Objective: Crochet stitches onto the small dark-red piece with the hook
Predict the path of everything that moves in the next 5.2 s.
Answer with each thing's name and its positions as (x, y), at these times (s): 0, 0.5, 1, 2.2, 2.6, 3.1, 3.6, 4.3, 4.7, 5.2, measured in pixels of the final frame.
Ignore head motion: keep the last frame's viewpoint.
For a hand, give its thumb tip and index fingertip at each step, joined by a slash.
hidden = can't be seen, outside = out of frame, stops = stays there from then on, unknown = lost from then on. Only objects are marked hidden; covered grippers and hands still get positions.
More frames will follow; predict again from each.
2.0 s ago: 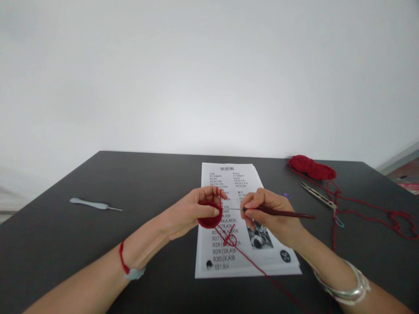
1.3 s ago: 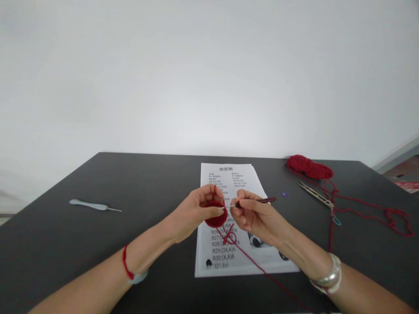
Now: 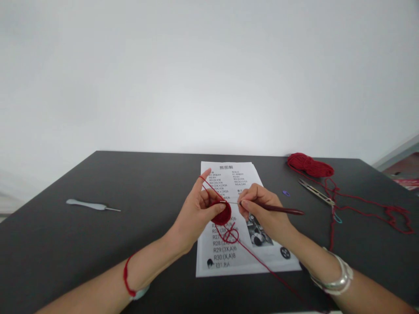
crochet hook with dark red-brown handle: (265, 208) (267, 208) (264, 206) (262, 237) (250, 239) (247, 235) (264, 219) (260, 200) (257, 205) (250, 242)
left hand: (228, 204)/(211, 171) (227, 204)/(208, 172) (227, 205)/(211, 175) (226, 203)/(211, 175) (227, 205)/(211, 174) (230, 203)/(208, 173) (218, 199)/(202, 163) (224, 200)/(211, 167) (230, 204)/(214, 172) (233, 208)/(218, 176)
right hand: (240, 202)/(247, 206) (242, 202)/(249, 207) (241, 199)/(248, 205) (239, 212)/(241, 223) (231, 218)/(230, 227) (231, 213)/(230, 224) (236, 205)/(240, 212) (241, 199)/(248, 204) (240, 200)/(245, 203) (231, 216)/(231, 226)

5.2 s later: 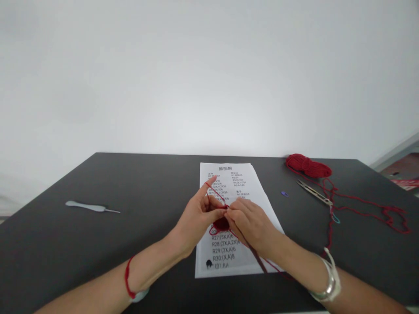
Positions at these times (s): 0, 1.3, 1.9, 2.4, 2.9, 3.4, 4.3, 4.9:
small round dark-red crochet piece: (222, 222) (211, 218) (222, 216) (219, 214) (220, 212) (222, 221) (217, 208) (223, 217)
crochet hook with dark red-brown handle: (247, 243) (261, 206) (257, 206) (267, 214) (255, 240) (251, 236) (259, 227) (256, 220)
left hand: (231, 210)/(216, 178) (221, 214)/(225, 187) (226, 207)/(222, 184) (223, 205)/(218, 183) (223, 203)/(215, 184) (228, 212)/(223, 187) (216, 202)/(221, 186) (228, 209)/(226, 188)
right hand: (229, 218)/(228, 228) (243, 210)/(248, 209) (239, 201)/(243, 205) (238, 206)/(243, 210) (234, 216)/(234, 224) (229, 219)/(229, 226) (233, 212)/(235, 220) (232, 210)/(235, 215)

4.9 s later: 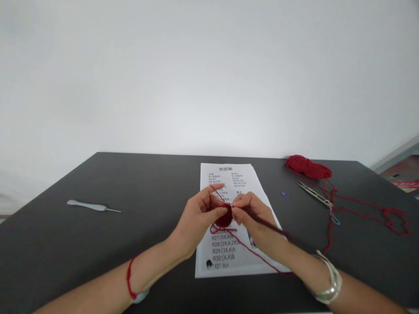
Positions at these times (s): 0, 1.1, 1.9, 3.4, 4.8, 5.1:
small round dark-red crochet piece: (224, 216) (211, 223) (221, 216) (219, 210) (215, 218) (209, 227)
crochet hook with dark red-brown handle: (257, 219) (269, 213) (266, 210) (265, 223) (269, 214) (267, 213)
left hand: (229, 208)/(227, 188) (219, 218)/(229, 197) (226, 206)/(222, 188) (221, 202)/(222, 184) (223, 212)/(228, 192) (218, 222)/(230, 205)
right hand: (232, 209)/(236, 214) (243, 218)/(250, 216) (240, 206)/(246, 210) (237, 209)/(239, 218) (240, 213)/(244, 213) (244, 220)/(249, 216)

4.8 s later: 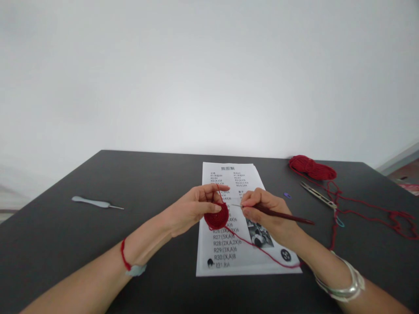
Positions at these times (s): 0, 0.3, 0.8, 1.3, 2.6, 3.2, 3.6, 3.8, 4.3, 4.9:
small round dark-red crochet piece: (217, 216) (210, 224) (224, 212) (221, 212) (223, 217) (221, 207) (219, 205) (218, 204) (226, 216) (219, 211)
crochet hook with dark red-brown handle: (272, 213) (270, 212) (263, 206) (269, 220) (253, 238) (262, 227) (257, 234) (257, 239) (264, 223) (270, 216)
left hand: (224, 210)/(230, 191) (220, 220)/(232, 203) (230, 207)/(230, 192) (227, 205)/(226, 189) (230, 207)/(228, 187) (224, 200)/(223, 185) (216, 198)/(219, 200) (214, 198)/(217, 201) (231, 209)/(229, 188) (225, 205)/(225, 181)
right hand: (242, 211)/(246, 211) (246, 218)/(251, 215) (241, 201)/(246, 204) (238, 209)/(243, 214) (231, 213)/(230, 219) (236, 207)/(239, 212) (235, 212)/(235, 220) (235, 218)/(235, 228) (233, 207)/(237, 213) (240, 208)/(245, 209)

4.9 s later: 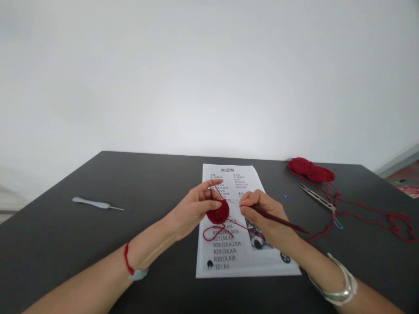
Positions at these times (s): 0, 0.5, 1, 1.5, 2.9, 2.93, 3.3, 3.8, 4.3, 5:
small round dark-red crochet piece: (219, 212) (212, 222) (224, 215) (222, 214) (221, 208) (221, 208) (219, 208) (218, 204) (225, 218) (224, 215)
crochet hook with dark red-brown handle: (269, 216) (270, 214) (262, 208) (267, 219) (259, 224) (260, 229) (263, 209) (262, 231) (250, 240) (266, 224)
left hand: (225, 206)/(225, 183) (221, 217)/(231, 195) (231, 208)/(228, 188) (227, 205)/(223, 185) (224, 200)/(219, 179) (223, 200)/(218, 179) (218, 201)/(222, 181) (215, 198)/(220, 197) (233, 208)/(230, 188) (229, 206)/(227, 184)
right hand: (239, 209)/(245, 210) (245, 217)/(250, 215) (239, 203)/(243, 207) (238, 208)/(243, 214) (235, 212)/(235, 215) (235, 213)/(235, 216) (239, 202)/(243, 211) (236, 215)/(237, 221) (232, 216)/(231, 223) (238, 211)/(240, 213)

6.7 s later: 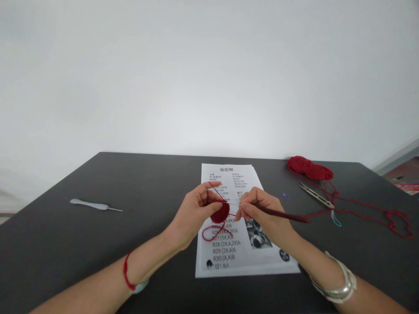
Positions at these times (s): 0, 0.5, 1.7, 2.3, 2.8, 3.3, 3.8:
small round dark-red crochet piece: (220, 212) (222, 212) (221, 209) (217, 206) (226, 223) (218, 212) (211, 220)
crochet hook with dark red-brown handle: (268, 211) (255, 241) (247, 246) (257, 236) (252, 239) (266, 215) (269, 215)
left hand: (225, 203)/(222, 184) (224, 203)/(218, 187) (224, 202)/(220, 182) (215, 202)/(220, 204) (233, 212)/(230, 191) (225, 206)/(225, 185) (219, 216)/(229, 198)
right hand: (239, 205)/(245, 210) (236, 214)/(236, 222) (230, 221)/(226, 232) (234, 217)/(235, 225) (232, 216)/(230, 223) (239, 207)/(242, 209) (244, 217)/(249, 216)

